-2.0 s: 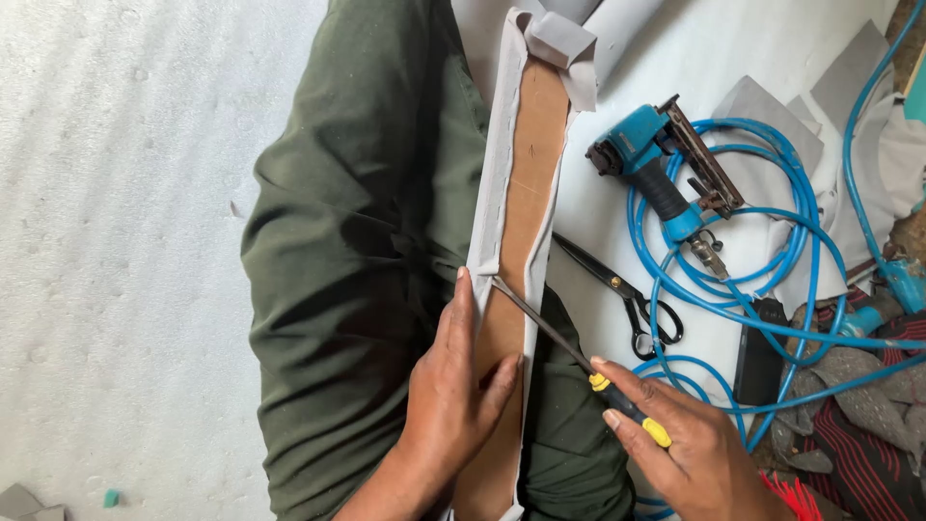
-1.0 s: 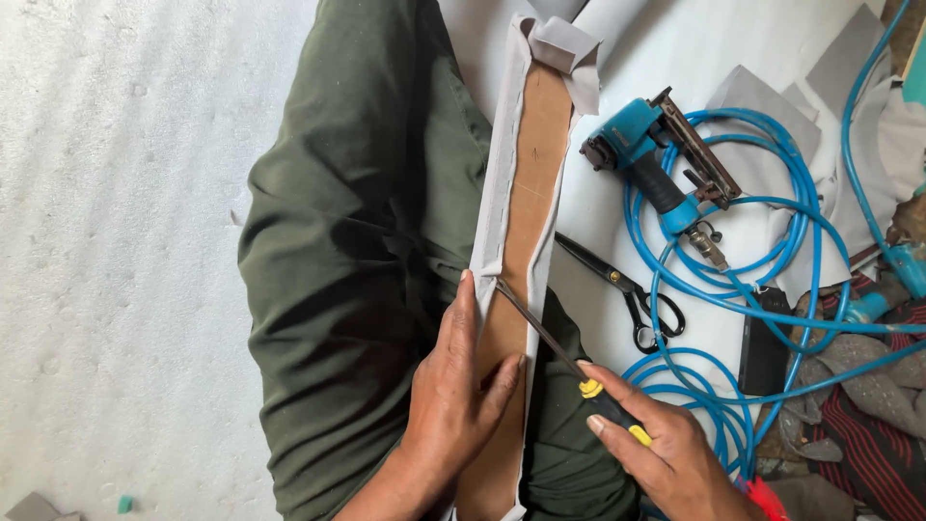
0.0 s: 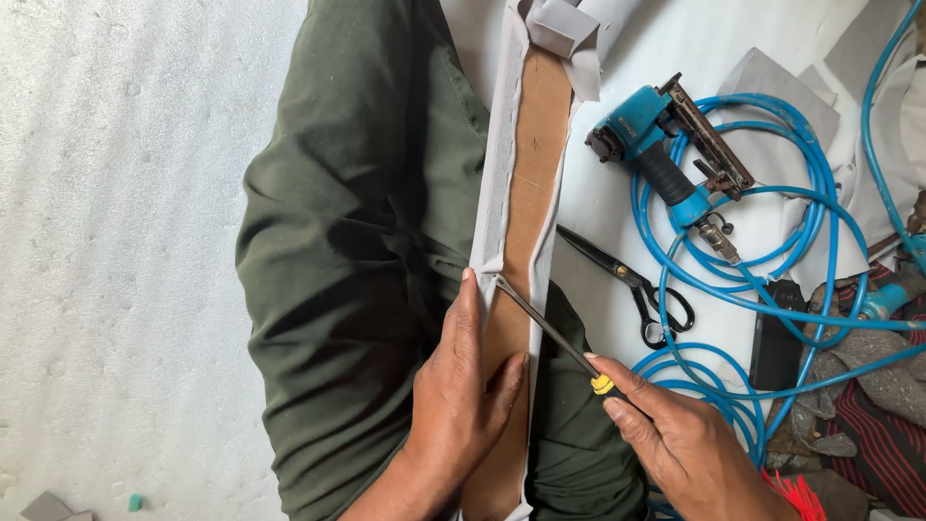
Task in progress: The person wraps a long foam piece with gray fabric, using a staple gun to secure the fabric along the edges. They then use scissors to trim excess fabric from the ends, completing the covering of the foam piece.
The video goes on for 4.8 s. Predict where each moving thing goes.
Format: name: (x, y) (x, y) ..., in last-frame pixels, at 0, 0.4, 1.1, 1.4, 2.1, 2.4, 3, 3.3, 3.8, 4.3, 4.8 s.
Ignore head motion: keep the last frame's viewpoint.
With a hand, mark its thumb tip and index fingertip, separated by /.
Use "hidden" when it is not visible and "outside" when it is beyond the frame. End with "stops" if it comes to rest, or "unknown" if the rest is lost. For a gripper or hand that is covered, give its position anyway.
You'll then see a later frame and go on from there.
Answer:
long padded board wrapped in gray fabric: (512, 263) (521, 264) (524, 235) (521, 227) (529, 220) stops
staple remover with black and yellow handle: (593, 375) (570, 368) (600, 365) (599, 372) (629, 382) (616, 384) (611, 384) (610, 378) (606, 381) (608, 393) (620, 387)
left hand: (519, 359)/(462, 273) (521, 361)/(470, 272) (527, 316)/(482, 227) (535, 298)/(481, 252) (537, 266)/(489, 259) (546, 288)/(489, 257) (550, 286)/(489, 255) (547, 280)/(489, 256) (543, 284)/(486, 254) (548, 288)/(484, 262) (548, 291)/(485, 293)
right hand: (611, 412)/(601, 361) (593, 402)/(573, 362) (617, 415)/(615, 355) (634, 416)/(622, 365) (671, 427)/(650, 373) (647, 425)/(635, 378) (656, 402)/(630, 404) (652, 384)/(610, 397) (648, 395)/(611, 401) (646, 432)/(635, 387) (663, 430)/(642, 380)

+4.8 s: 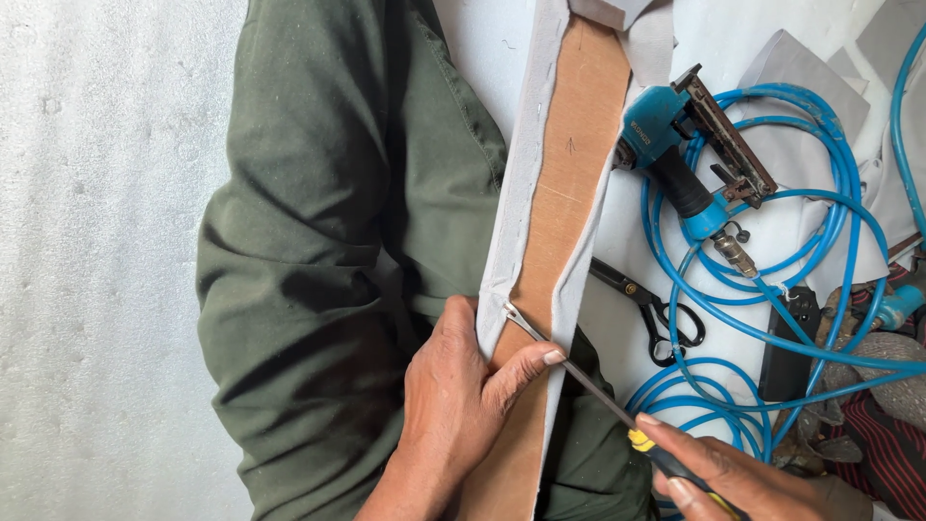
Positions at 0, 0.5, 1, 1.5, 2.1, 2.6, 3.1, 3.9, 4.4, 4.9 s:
long padded board wrapped in gray fabric: (538, 268) (529, 271) (539, 275) (528, 274) (531, 279) (532, 281) stops
staple remover with black and yellow handle: (632, 427) (615, 426) (621, 421) (610, 416) (571, 402) (586, 411) (596, 400) (601, 393) (617, 377) (596, 390)
left hand: (560, 355)/(485, 344) (544, 344)/(482, 344) (555, 354)/(483, 350) (542, 346)/(480, 346) (531, 338)/(478, 343) (525, 335)/(478, 336) (505, 326)/(483, 346) (491, 326)/(482, 345) stops
right hand: (679, 477)/(657, 422) (643, 473)/(624, 418) (653, 473)/(635, 417) (635, 470)/(614, 410) (586, 460)/(578, 405) (593, 459)/(589, 402) (618, 455)/(611, 403) (623, 446)/(606, 382) (641, 416)/(639, 357) (631, 407)/(604, 421)

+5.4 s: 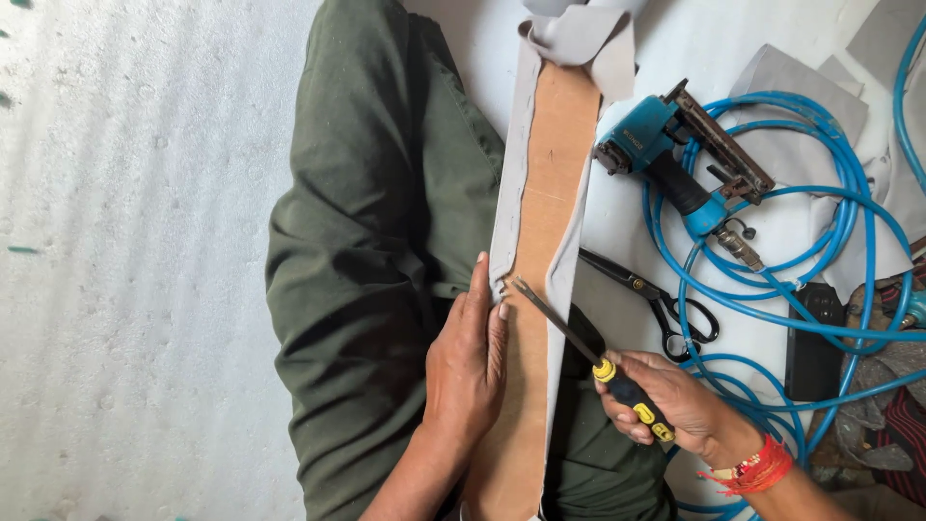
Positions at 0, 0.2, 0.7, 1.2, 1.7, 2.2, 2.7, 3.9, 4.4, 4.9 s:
staple remover with black and yellow handle: (596, 362) (598, 367) (605, 372) (622, 373) (621, 369) (606, 365) (603, 374) (623, 392) (631, 396) (776, 505)
left hand: (504, 306)/(483, 254) (506, 309)/(468, 252) (492, 292)/(482, 294) (523, 311)/(507, 273) (517, 277)/(514, 264) (500, 307)/(466, 261) (484, 287)/(484, 288) (478, 293)/(478, 299) stops
right hand: (618, 350)/(606, 388) (620, 352)/(607, 392) (640, 371)/(609, 402) (655, 377)/(620, 401) (651, 382)/(617, 397) (629, 419)/(620, 379) (621, 426)/(620, 373) (649, 458)/(649, 410) (627, 437)/(622, 400) (688, 484)/(655, 437)

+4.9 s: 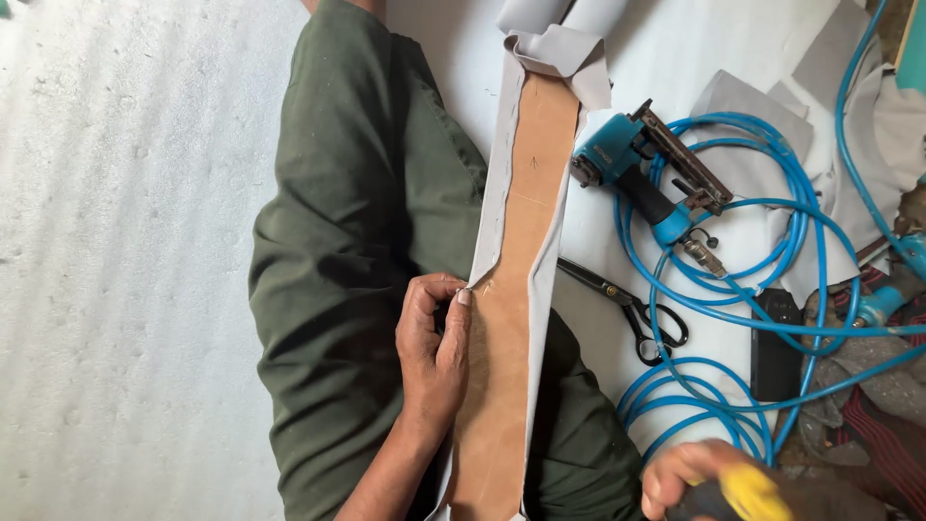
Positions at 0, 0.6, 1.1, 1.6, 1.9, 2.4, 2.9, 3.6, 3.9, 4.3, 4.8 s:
long padded board wrapped in gray fabric: (512, 282) (517, 287) (516, 281) (507, 296) (435, 307) (376, 368) (368, 347) (385, 331) stops
staple remover with black and yellow handle: (745, 489) (574, 402) (662, 408) (606, 278) (567, 285) stops
left hand: (463, 290)/(464, 292) (466, 291)/(466, 293) (469, 286)/(468, 286) (500, 388)/(456, 306) (468, 468)/(407, 377) (416, 457)/(358, 390) (430, 443)/(385, 373) (343, 260)/(307, 236) (369, 290)/(317, 256) (389, 313)/(329, 275) (396, 337)/(333, 296)
right hand: (663, 468)/(632, 426) (585, 441)/(578, 419) (633, 422)/(625, 392) (566, 306)/(559, 273) (466, 321)/(443, 286) (396, 325)/(376, 316) (399, 333)/(395, 344) (403, 315)/(402, 330) (401, 319)/(399, 335) (406, 318)/(397, 335) (416, 320)/(407, 330)

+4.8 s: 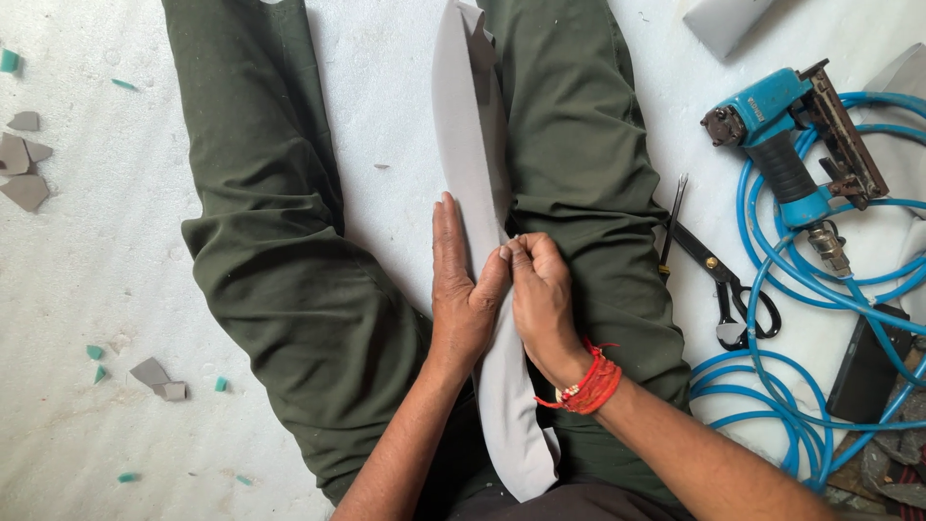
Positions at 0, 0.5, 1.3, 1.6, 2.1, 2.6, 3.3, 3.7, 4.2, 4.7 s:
long padded board wrapped in gray fabric: (488, 240) (486, 246) (480, 246) (475, 238) (472, 232) (472, 231) (456, 242) stops
left hand: (501, 252)/(444, 198) (499, 299)/(452, 244) (485, 215)/(422, 173) (491, 242)/(429, 205) (479, 234)/(427, 205) (471, 159)/(404, 123) (473, 282)/(433, 231) (464, 284)/(443, 233) (468, 286)/(447, 230) (468, 284)/(439, 227)
right hand: (516, 244)/(503, 252) (508, 248)/(495, 261) (506, 236)/(491, 252) (505, 237)/(489, 250) (500, 234)/(490, 245) (498, 232)/(484, 245) (476, 244)/(472, 252) (467, 246)/(466, 252) stops

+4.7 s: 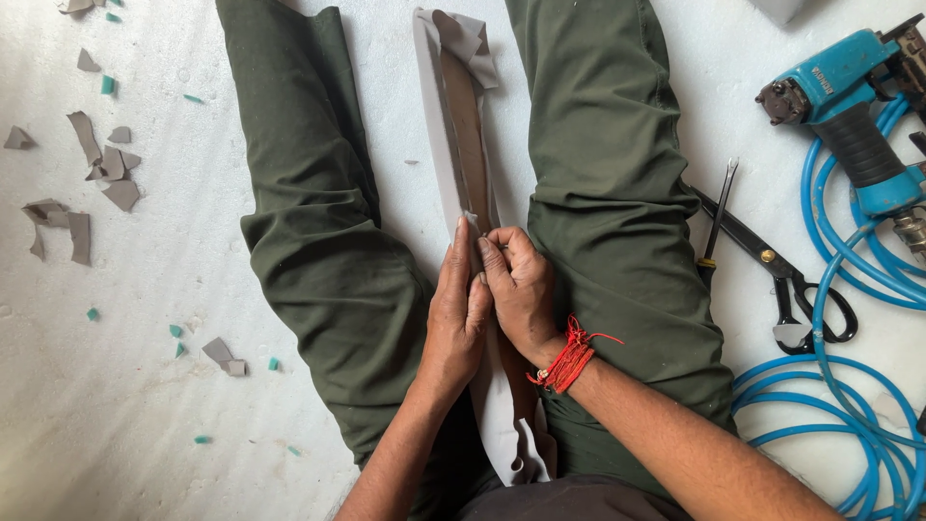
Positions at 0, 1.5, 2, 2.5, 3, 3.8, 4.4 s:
long padded board wrapped in gray fabric: (475, 232) (622, 222) (632, 213) (631, 206) (635, 201) (641, 197) (641, 196)
blue pneumatic staple gun: (857, 109) outside (727, 322) (717, 314) (732, 287) (749, 243) (748, 232)
left hand: (486, 278)/(458, 222) (593, 283)/(597, 195) (591, 289)/(604, 196) (592, 284)/(603, 190) (597, 285)/(611, 192) stops
right hand: (483, 241)/(482, 247) (902, 269)/(912, 223) (770, 377)/(741, 318) (748, 369)/(718, 306) (760, 342)/(729, 289) (779, 311)/(802, 283) (774, 301)/(787, 267)

